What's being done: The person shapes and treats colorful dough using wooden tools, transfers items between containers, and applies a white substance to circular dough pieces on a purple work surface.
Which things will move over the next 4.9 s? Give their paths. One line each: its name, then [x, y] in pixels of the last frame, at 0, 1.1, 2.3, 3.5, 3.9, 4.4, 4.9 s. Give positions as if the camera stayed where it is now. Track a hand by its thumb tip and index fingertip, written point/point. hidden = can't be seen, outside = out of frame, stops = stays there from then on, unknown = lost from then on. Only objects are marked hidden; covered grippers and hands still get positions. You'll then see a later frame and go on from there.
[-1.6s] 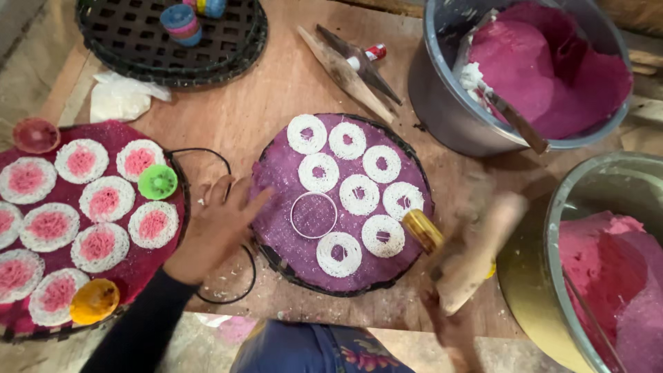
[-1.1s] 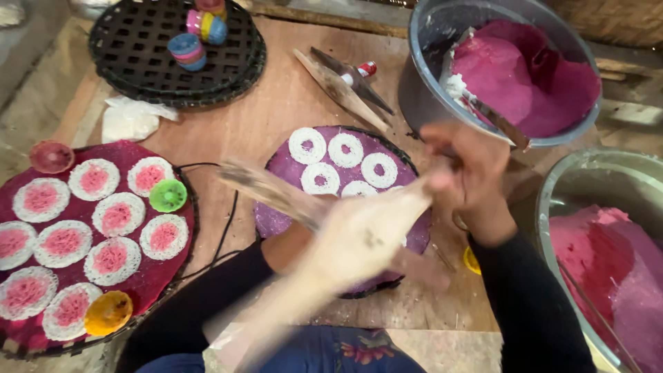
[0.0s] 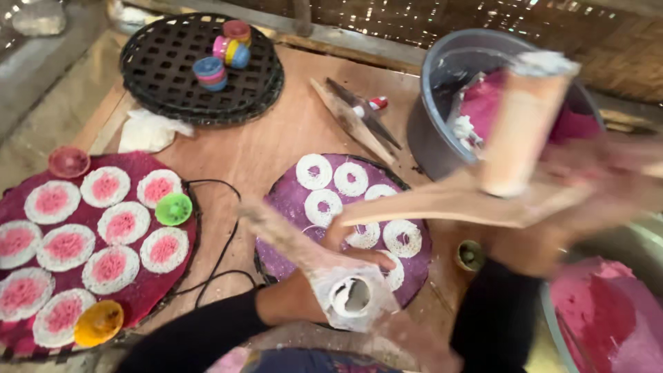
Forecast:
wooden press plunger: [502, 192] [317, 116] [297, 108] [484, 231] [477, 249] [437, 272] [389, 184]
wooden press base with brass barrel: [350, 293] [349, 178] [346, 159] [295, 184] [334, 245] [363, 283] [338, 205]
long metal spatula: hidden [462, 216] [390, 221] [505, 161] stops
left hand: [367, 286]/[369, 240] [360, 149]/[328, 140] [372, 160]/[372, 139] [332, 193]/[325, 174] [349, 269]/[349, 238] [365, 295]/[371, 268] [348, 238]/[344, 192]
right hand: [565, 138]/[560, 136] [502, 236]/[483, 232] [396, 249]/[409, 233] [515, 242]/[475, 187] [430, 307]/[488, 224] [393, 320]/[434, 244] [415, 238]/[382, 239]

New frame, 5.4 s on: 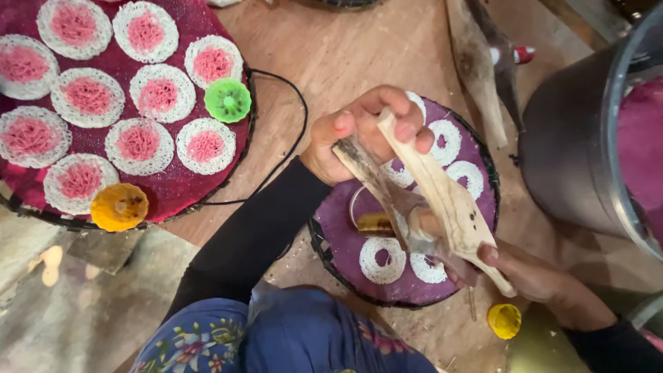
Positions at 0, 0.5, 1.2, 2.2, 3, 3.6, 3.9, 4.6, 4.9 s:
wooden press plunger: [451, 212] [431, 199] [433, 192] [437, 184] [365, 175] [373, 171] [375, 170] [350, 159] [319, 151]
wooden press base with brass barrel: [402, 220] [392, 199] [397, 192] [394, 191] [333, 212] [348, 211] [346, 208] [329, 200] [316, 203]
left hand: [342, 117]/[402, 109] [343, 98]/[357, 128] [346, 85]/[351, 122] [415, 234]/[445, 182] [369, 209]/[375, 166] [384, 208]/[384, 160] [384, 208]/[384, 157] [364, 199]/[358, 151] [349, 195]/[337, 146]
right hand: [486, 246]/[445, 249] [458, 237]/[439, 236] [451, 229]/[468, 237] [457, 242]/[449, 239] [373, 203]/[377, 182] [391, 208]/[392, 191] [398, 210]/[398, 198] [358, 243]/[401, 193] [342, 200]/[354, 173]

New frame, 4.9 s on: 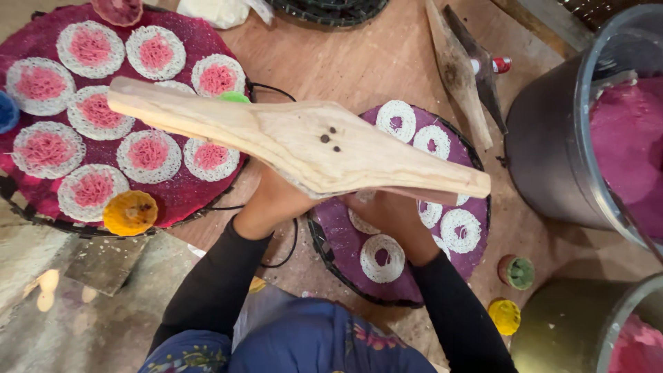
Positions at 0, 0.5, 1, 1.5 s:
wooden press plunger: [316, 143] [315, 157] [374, 201] [520, 278]
wooden press base with brass barrel: [316, 193] [320, 201] [320, 176] [409, 297]
thin white ring mold: [367, 205] [363, 187] [358, 163] [358, 163]
left hand: [346, 183]/[333, 138] [338, 186]/[332, 143] [425, 237]/[442, 208] [415, 260]/[421, 239]
right hand: [340, 194]/[350, 168] [375, 179]/[373, 155] [508, 212]/[489, 198] [501, 250]/[549, 227]

